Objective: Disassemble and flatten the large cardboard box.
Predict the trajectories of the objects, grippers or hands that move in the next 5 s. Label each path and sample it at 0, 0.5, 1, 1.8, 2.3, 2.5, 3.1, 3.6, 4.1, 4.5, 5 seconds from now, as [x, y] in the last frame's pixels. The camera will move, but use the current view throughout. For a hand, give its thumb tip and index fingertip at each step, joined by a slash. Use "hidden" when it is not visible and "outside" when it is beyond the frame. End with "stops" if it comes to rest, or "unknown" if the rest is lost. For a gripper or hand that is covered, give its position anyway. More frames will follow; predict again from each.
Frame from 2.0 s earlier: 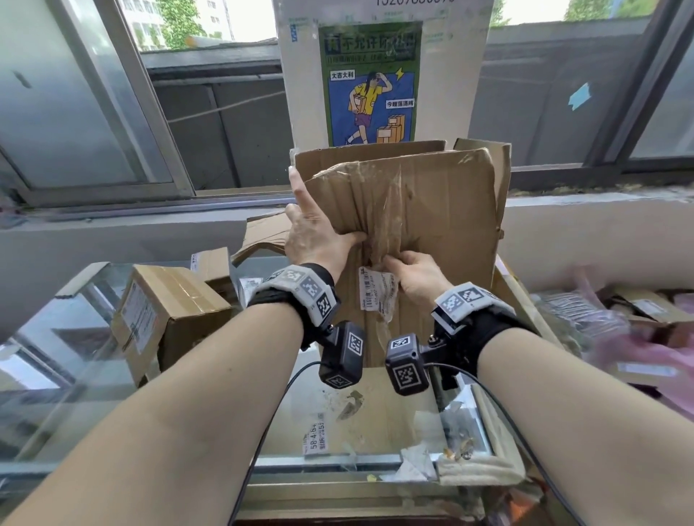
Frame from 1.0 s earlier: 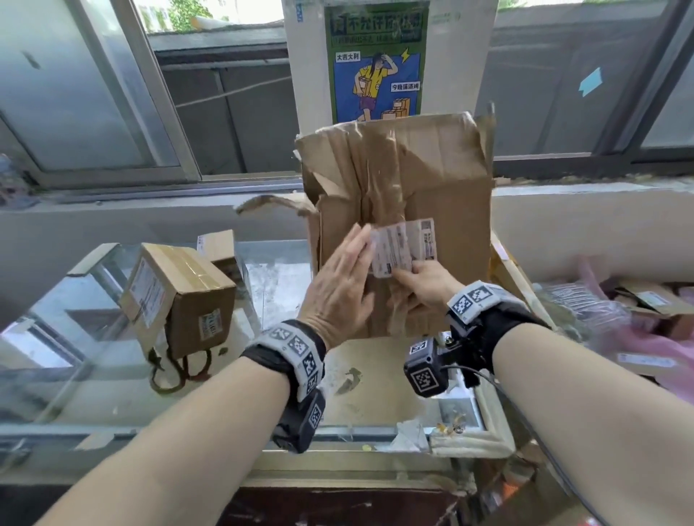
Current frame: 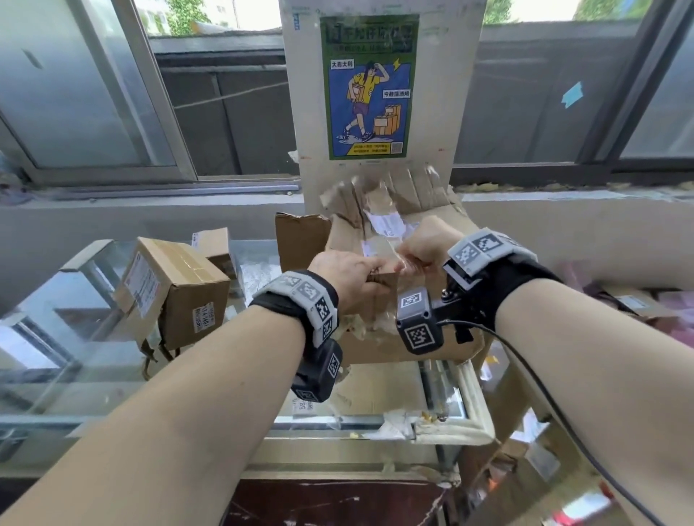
large cardboard box: [390, 271] [380, 242] [380, 245] [382, 244] [388, 246] [393, 247] [397, 247] [397, 249] [395, 250] [389, 234] [389, 233]
strip of packing tape: [390, 230] [386, 219] [386, 229] [388, 240] [396, 251] [404, 251] [417, 250] [416, 253] [415, 254] [414, 248] [427, 241]
left hand: [392, 280]/[390, 255] [376, 267]/[383, 241] [370, 269]/[366, 247] [375, 304]/[374, 247] [378, 303]/[375, 243] [386, 301]/[384, 241] [377, 321]/[387, 314] [388, 316]/[390, 313] [386, 318]/[392, 316] [377, 286]/[377, 282] [408, 279]/[381, 268]
right hand: [398, 250]/[399, 251] [389, 264]/[396, 262] [382, 295]/[396, 293] [397, 284]/[396, 307] [398, 302]/[407, 317] [406, 305]/[409, 314] [422, 312]/[431, 300] [391, 333]/[406, 334] [401, 335]/[399, 335] [415, 315]/[413, 316] [429, 279]/[425, 275]

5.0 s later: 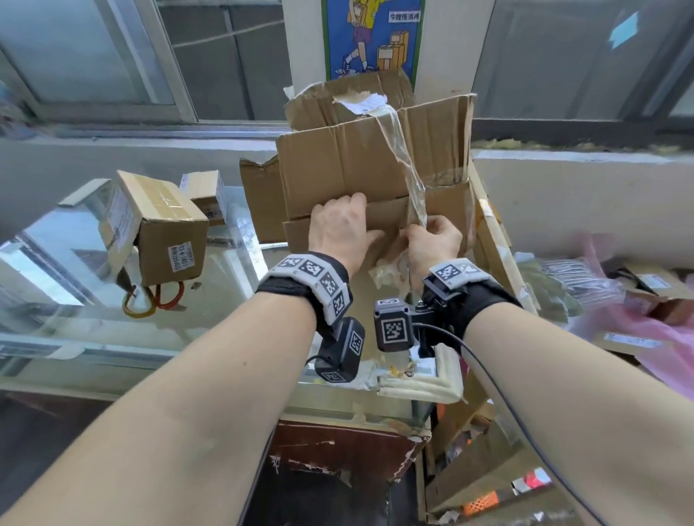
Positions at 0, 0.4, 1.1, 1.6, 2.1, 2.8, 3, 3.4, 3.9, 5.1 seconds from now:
large cardboard box: [369, 174] [368, 166] [357, 139] [352, 129] [345, 186] [341, 190] [337, 191] [341, 180] [333, 176] [321, 162]
strip of packing tape: [410, 184] [413, 183] [393, 170] [364, 133] [347, 130] [350, 146] [350, 145] [354, 141] [350, 129] [330, 88]
left hand: [386, 226]/[359, 213] [384, 218]/[359, 200] [359, 170]/[333, 152] [321, 131]/[317, 119] [318, 133]/[307, 127] [349, 200]/[307, 124] [346, 197]/[310, 126] [339, 191]/[318, 154] [332, 216]/[335, 131] [304, 172]/[316, 154]
right hand: [409, 228]/[406, 223] [409, 228]/[400, 230] [426, 187]/[390, 192] [375, 159]/[377, 173] [365, 144]/[372, 157] [377, 172]/[380, 193] [378, 176]/[380, 198] [360, 237]/[365, 227] [363, 223]/[356, 226] [361, 203]/[355, 207]

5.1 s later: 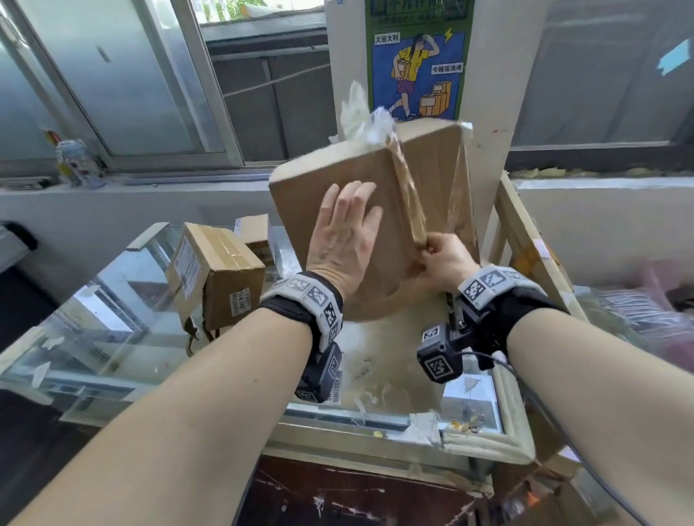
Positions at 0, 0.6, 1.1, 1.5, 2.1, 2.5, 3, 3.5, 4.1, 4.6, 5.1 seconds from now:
large cardboard box: [380, 217] [372, 206] [379, 223] [385, 240] [364, 238] [371, 239] [382, 249] [391, 258] [393, 255] [420, 249] [424, 257]
strip of packing tape: [385, 146] [378, 133] [388, 136] [379, 166] [379, 174] [377, 157] [393, 149] [459, 174] [458, 157] [499, 151] [486, 161]
left hand: [364, 228]/[374, 209] [383, 289]/[385, 202] [397, 292]/[409, 233] [419, 352]/[419, 270] [412, 304]/[410, 260] [401, 188]/[411, 174] [378, 201]/[362, 161] [403, 257]/[377, 192] [376, 251]/[390, 181] [395, 218]/[423, 174] [475, 230]/[419, 165]
right hand: [415, 252]/[410, 256] [395, 227]/[399, 247] [415, 266]/[419, 286] [439, 292]/[442, 308] [444, 287]/[456, 302] [416, 251]/[443, 198] [421, 183]/[418, 188] [476, 192]/[492, 197] [457, 158]/[473, 149] [521, 133]/[505, 140] [472, 167]/[478, 148]

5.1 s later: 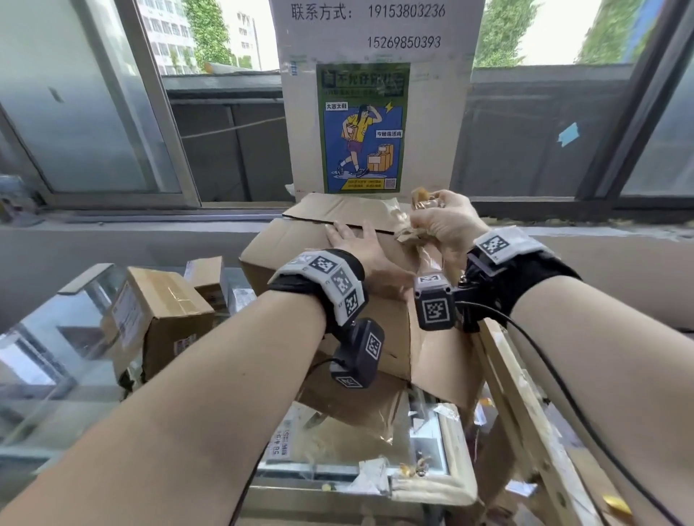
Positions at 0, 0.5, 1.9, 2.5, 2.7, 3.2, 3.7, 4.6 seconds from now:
large cardboard box: [369, 304] [369, 308] [366, 317] [362, 314] [357, 316] [362, 315] [360, 309] [318, 294]
strip of packing tape: [418, 219] [416, 216] [425, 233] [411, 231] [406, 231] [414, 291] [433, 286] hidden
left hand: [411, 279]/[363, 219] [410, 292]/[374, 230] [418, 287]/[368, 244] [380, 240]/[368, 232] [369, 254]/[362, 232] [377, 263]/[362, 245] [371, 237]/[347, 240] [269, 302]/[267, 289]
right hand: [406, 224]/[411, 208] [408, 211]/[412, 204] [436, 244]/[429, 217] [414, 231]/[418, 214] [420, 226]/[409, 226] [420, 264]/[418, 268] [407, 248]/[418, 261] [341, 252]/[377, 192]

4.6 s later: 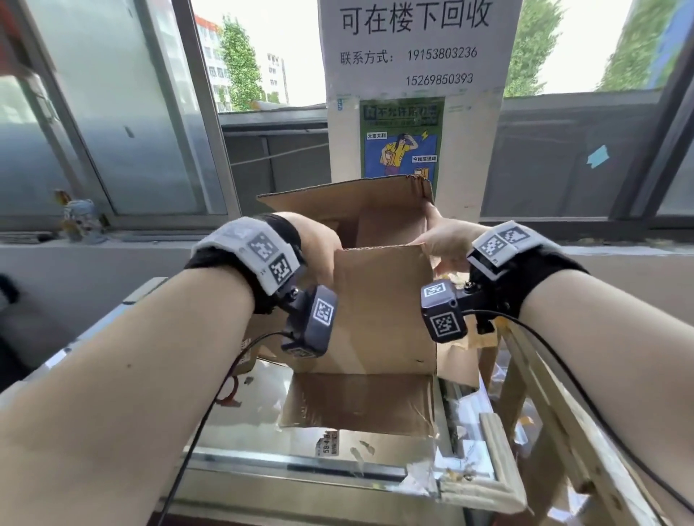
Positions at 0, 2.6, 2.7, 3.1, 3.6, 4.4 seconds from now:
large cardboard box: [374, 298] hidden [434, 326] [435, 341] [423, 313] [406, 353]

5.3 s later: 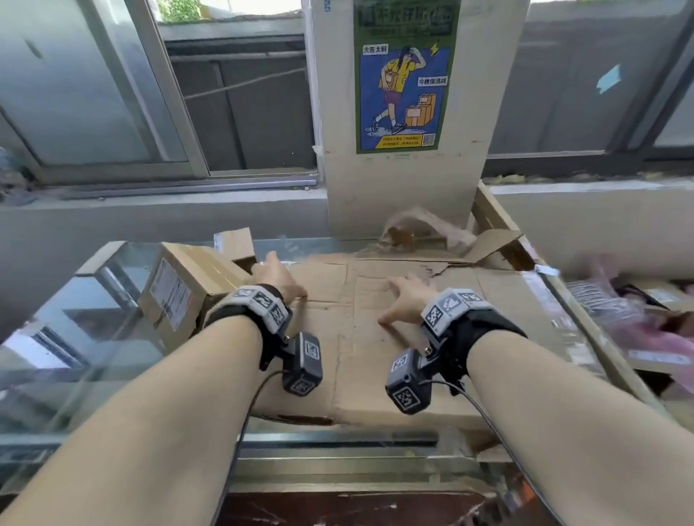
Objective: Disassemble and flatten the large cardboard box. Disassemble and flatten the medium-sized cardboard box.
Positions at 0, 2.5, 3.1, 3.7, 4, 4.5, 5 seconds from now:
large cardboard box: [396, 331] [412, 323] [386, 328] stops
medium cardboard box: [190, 291] [190, 291] [190, 291] [182, 299] [184, 287] [246, 243] [292, 245]
left hand: [307, 293]/[274, 260] [359, 353]/[355, 306] [256, 236]/[256, 241] [156, 307]/[163, 326] [179, 293]/[190, 302] [250, 253]/[231, 244] [304, 261]/[281, 195]
right hand: [375, 321]/[389, 280] [406, 315]/[400, 292] [328, 280]/[339, 271] [220, 310]/[237, 272] [197, 277]/[229, 278] [288, 213]/[296, 247] [348, 215]/[352, 222]

